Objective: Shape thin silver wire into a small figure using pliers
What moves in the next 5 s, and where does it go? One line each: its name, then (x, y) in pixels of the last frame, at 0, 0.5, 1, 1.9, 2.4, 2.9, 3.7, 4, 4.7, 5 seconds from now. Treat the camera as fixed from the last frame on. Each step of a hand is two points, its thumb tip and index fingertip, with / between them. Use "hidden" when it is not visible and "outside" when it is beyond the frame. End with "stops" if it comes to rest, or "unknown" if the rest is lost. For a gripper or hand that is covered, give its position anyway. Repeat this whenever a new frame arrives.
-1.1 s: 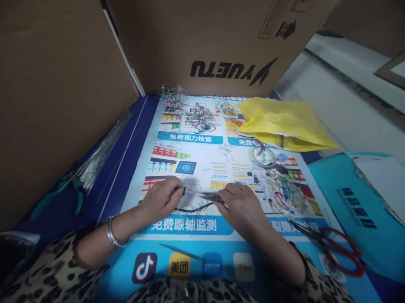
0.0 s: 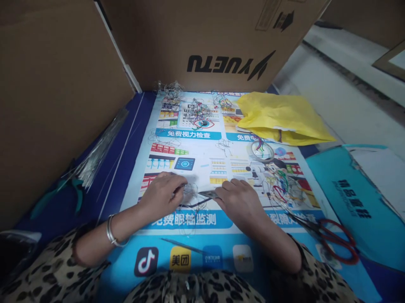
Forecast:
yellow-handled needle-nose pliers: (216, 195) (213, 195) (213, 192) (212, 192) (212, 195) (212, 194) (205, 189) (202, 186) stops
small silver wire figure: (189, 190) (188, 188) (188, 186) (190, 187) (190, 189) (187, 187) (185, 187) stops
left hand: (181, 188)/(188, 185) (178, 184)/(179, 185) (181, 184)/(183, 186) (181, 186)/(186, 189) (182, 186)/(186, 189) (181, 183)/(183, 187) (180, 182)/(181, 184) (179, 181)/(182, 182) (180, 182)/(183, 184) (181, 183)/(183, 186)
right hand: (217, 196)/(220, 197) (216, 195)/(218, 198) (217, 192)/(218, 195) (215, 193)/(216, 195) (215, 193)/(217, 197) (213, 195)/(216, 196) (204, 191)/(207, 189) (203, 187)/(206, 185) (201, 186)/(204, 184) (200, 188)/(206, 188)

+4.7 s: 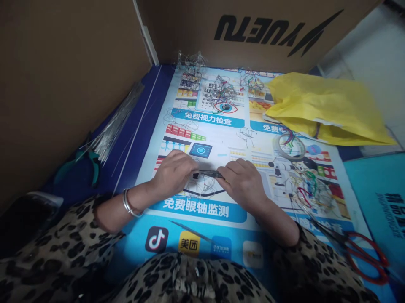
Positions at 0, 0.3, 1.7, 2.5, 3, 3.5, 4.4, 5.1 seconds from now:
small silver wire figure: (199, 173) (200, 174) (199, 169) (198, 169) (198, 171) (198, 171) (196, 165) (197, 164)
left hand: (197, 170)/(199, 171) (198, 171)/(199, 174) (197, 168)/(198, 168) (195, 166)/(197, 168) (197, 167)/(195, 168) (196, 168)/(196, 170) (191, 162)/(192, 164) (190, 162)/(195, 160)

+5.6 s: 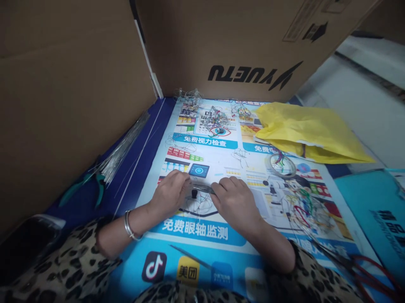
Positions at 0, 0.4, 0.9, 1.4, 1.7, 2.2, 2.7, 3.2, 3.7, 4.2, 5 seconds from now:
yellow-handled needle-nose pliers: (212, 190) (211, 189) (208, 186) (206, 185) (206, 185) (206, 187) (207, 187) (208, 189) (212, 187) (211, 189) (210, 190)

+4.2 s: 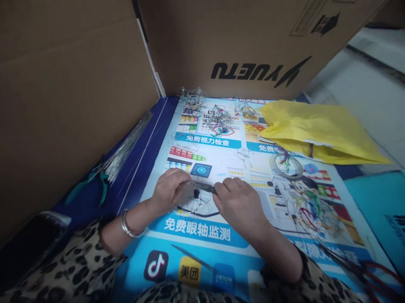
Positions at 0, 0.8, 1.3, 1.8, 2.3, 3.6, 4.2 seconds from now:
yellow-handled needle-nose pliers: (213, 189) (213, 190) (212, 189) (220, 184) (205, 203) (207, 203) (211, 186)
left hand: (187, 183)/(192, 182) (187, 185)/(193, 184) (187, 183)/(191, 183) (179, 178)/(183, 177) (183, 183)/(185, 186) (185, 182)/(190, 183) (185, 177)/(189, 179)
right hand: (217, 192)/(219, 192) (216, 192)/(217, 194) (216, 192)/(217, 195) (217, 186)/(216, 179) (203, 199)/(202, 221) (205, 199)/(205, 218) (208, 190)/(215, 187)

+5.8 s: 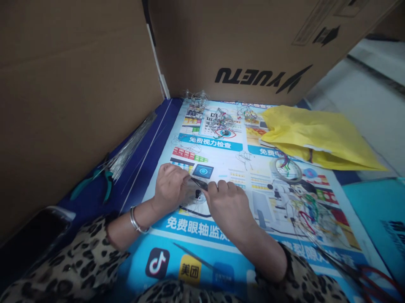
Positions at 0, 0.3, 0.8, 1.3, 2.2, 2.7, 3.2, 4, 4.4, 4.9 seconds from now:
yellow-handled needle-nose pliers: (208, 187) (209, 187) (211, 188) (212, 184) (212, 185) (214, 184) (217, 183) (210, 182) stops
right hand: (207, 191)/(213, 192) (207, 191)/(215, 193) (206, 192)/(215, 193) (208, 188)/(216, 189) (208, 187)/(213, 188) (209, 186)/(215, 187) (210, 186)/(216, 184) (207, 186)/(214, 185) (206, 186)/(213, 185) (207, 187)/(215, 189)

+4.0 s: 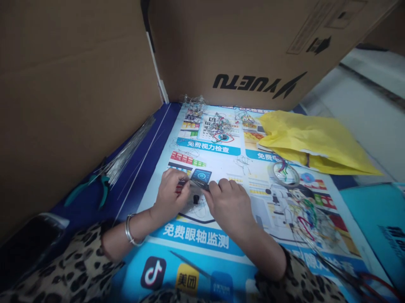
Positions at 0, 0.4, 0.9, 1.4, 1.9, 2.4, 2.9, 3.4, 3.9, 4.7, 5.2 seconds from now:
yellow-handled needle-nose pliers: (208, 188) (207, 190) (209, 189) (212, 186) (225, 186) (226, 188) (226, 190) (228, 200) (230, 201) (231, 199) (226, 206)
small silver wire figure: (190, 183) (191, 182) (192, 184) (193, 182) (196, 185) (198, 187) (196, 186) (197, 187) (198, 188) (203, 187) (200, 183)
left hand: (187, 183)/(189, 182) (188, 182)/(189, 183) (188, 183)/(190, 183) (187, 183)/(189, 181) (192, 187)/(191, 186) (193, 191)/(192, 189) (190, 185)/(191, 183) (191, 185)/(192, 184) (193, 184)/(193, 183) (197, 187)/(200, 183) (196, 185)/(197, 179)
right hand: (205, 191)/(213, 190) (205, 191)/(212, 191) (205, 192)/(214, 194) (208, 189)/(215, 188) (218, 189)/(222, 182) (220, 192)/(224, 185) (220, 193)/(220, 197) (221, 203)/(217, 201) (222, 205)/(219, 202) (225, 201)/(221, 196) (219, 207)/(219, 199)

